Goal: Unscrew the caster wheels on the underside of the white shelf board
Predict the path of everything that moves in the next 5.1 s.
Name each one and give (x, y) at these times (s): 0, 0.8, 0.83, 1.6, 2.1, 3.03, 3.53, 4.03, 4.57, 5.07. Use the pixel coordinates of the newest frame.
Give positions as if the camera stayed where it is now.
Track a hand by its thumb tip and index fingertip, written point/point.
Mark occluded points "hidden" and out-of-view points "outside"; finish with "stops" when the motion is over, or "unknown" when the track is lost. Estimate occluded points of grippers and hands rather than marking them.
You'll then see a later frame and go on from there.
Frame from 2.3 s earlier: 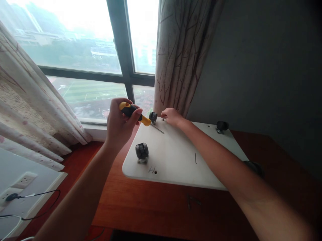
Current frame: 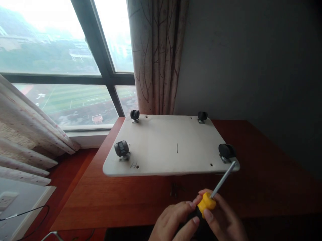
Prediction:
yellow and black screwdriver: (205, 204) (212, 195) (211, 195) (204, 199) (201, 194) stops
white shelf board with casters: (170, 143) (170, 143) (170, 143) (170, 143) (170, 143) (170, 143) (170, 143) (171, 142) (171, 141) (174, 132)
right hand: (207, 209)/(201, 194) (215, 196)/(210, 191) (213, 197)/(209, 191) (208, 200)/(202, 194) (206, 196)/(199, 189) (228, 191)/(221, 185) (224, 140)/(221, 143) (216, 134)/(212, 138) (222, 141)/(217, 137) (235, 145)/(237, 135)

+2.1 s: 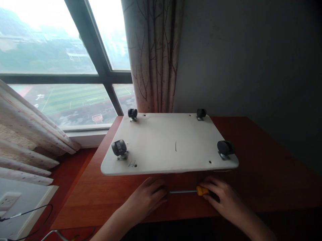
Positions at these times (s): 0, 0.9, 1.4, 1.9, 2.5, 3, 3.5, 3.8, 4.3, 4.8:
white shelf board with casters: (169, 141) (169, 141) (169, 141) (169, 139) (169, 139) (172, 129) (175, 137) (173, 132) (170, 133) (169, 136)
white scalloped rail: hidden hidden hidden hidden hidden hidden (183, 150) (176, 150) (174, 155) (173, 157)
white scalloped rail: hidden hidden hidden hidden hidden hidden (173, 113) (170, 109) (167, 109) (168, 112)
left hand: (166, 197)/(168, 195) (125, 194)/(132, 193) (116, 132)/(119, 136) (125, 129)/(127, 132) (119, 131)/(121, 130) (105, 136)/(102, 130) (108, 123)/(111, 119) (119, 133)/(125, 127) (121, 137)/(128, 131) (121, 138)/(130, 131)
right hand: (205, 193)/(198, 186) (227, 188)/(220, 182) (222, 137)/(220, 140) (214, 131)/(211, 135) (220, 138)/(216, 134) (234, 142)/(236, 132) (232, 132)/(226, 127) (225, 132)/(214, 126) (215, 131)/(208, 124) (212, 132)/(206, 127)

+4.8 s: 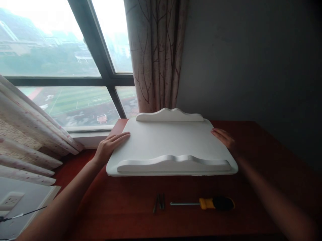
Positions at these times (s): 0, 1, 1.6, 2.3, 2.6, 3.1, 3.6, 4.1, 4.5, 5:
white shelf board with casters: (171, 142) (170, 136) (170, 134) (169, 137) (169, 144) stops
white scalloped rail: (175, 165) (176, 151) (176, 149) (176, 155) (175, 165) (175, 168) (174, 167) (176, 159) (174, 150) (173, 153)
left hand: (121, 143)/(130, 136) (140, 161)/(144, 149) (141, 158)/(145, 147) (139, 164)/(143, 153) (136, 173)/(139, 160) (123, 175)/(125, 161) (121, 174)/(122, 167) (119, 165)/(122, 159) (128, 153)/(130, 145) (127, 155)/(129, 147)
right hand: (217, 138)/(210, 133) (219, 163)/(220, 146) (175, 176)/(172, 159) (179, 214)/(166, 200) (227, 167)/(220, 159) (227, 175)/(222, 166) (228, 171)/(225, 163) (231, 165)/(227, 157) (220, 153)/(215, 146) (219, 155)/(214, 147)

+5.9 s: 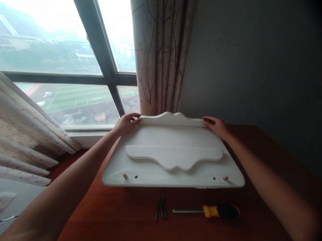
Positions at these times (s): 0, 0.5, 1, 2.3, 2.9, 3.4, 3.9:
white scalloped rail: (172, 120) (172, 119) (173, 119) (174, 124) (173, 127) (174, 130) (149, 120)
left hand: (142, 120)/(141, 118) (142, 121)/(141, 117) (143, 121)/(141, 118) (141, 126)/(140, 121) (141, 128)/(141, 123) (141, 132)/(142, 126) (130, 132)/(131, 124)
right hand: (203, 122)/(203, 119) (203, 123)/(203, 120) (202, 123)/(204, 119) (208, 129)/(207, 122) (207, 130)/(206, 127) (208, 133)/(206, 131) (220, 138)/(218, 132)

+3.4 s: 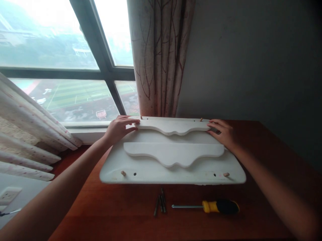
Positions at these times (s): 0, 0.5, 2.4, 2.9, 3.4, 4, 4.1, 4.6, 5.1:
yellow and black screwdriver: (206, 207) (206, 207) (206, 207) (206, 207) (207, 206) (209, 204) (211, 202) (201, 197) (190, 206)
white shelf board with casters: (173, 145) (173, 145) (141, 130) stops
white scalloped rail: (174, 127) (147, 116) stops
dark metal screw: (163, 193) (163, 193) (163, 193) (163, 193) (165, 193) (172, 191) (174, 192) hidden hidden
bunch of dark metal screws: (160, 205) (160, 205) (160, 205) (160, 205) (163, 201) (168, 196) (168, 195) (166, 195) hidden
left hand: (139, 128)/(140, 123) (128, 128)/(128, 121) unknown
right hand: (208, 130)/(206, 127) (221, 135)/(219, 128) (199, 144)/(197, 137) (211, 209)/(205, 194) (217, 210)/(211, 201) (220, 209)/(213, 201) (222, 207)/(215, 199) (212, 203)/(206, 196) (200, 216)/(194, 207)

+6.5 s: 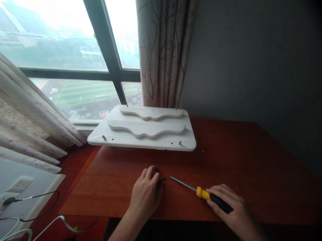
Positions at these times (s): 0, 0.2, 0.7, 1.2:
yellow and black screwdriver: (201, 193) (198, 195) (189, 193) (183, 190)
bunch of dark metal screws: (161, 181) (159, 181) (155, 181) (152, 182)
left hand: (158, 181)/(160, 181) (156, 185)/(161, 177) (153, 186)/(154, 181) (151, 184)/(153, 178)
right hand: (209, 200)/(206, 194) (207, 202)/(203, 196) (197, 199)/(193, 194) (191, 196)/(187, 191)

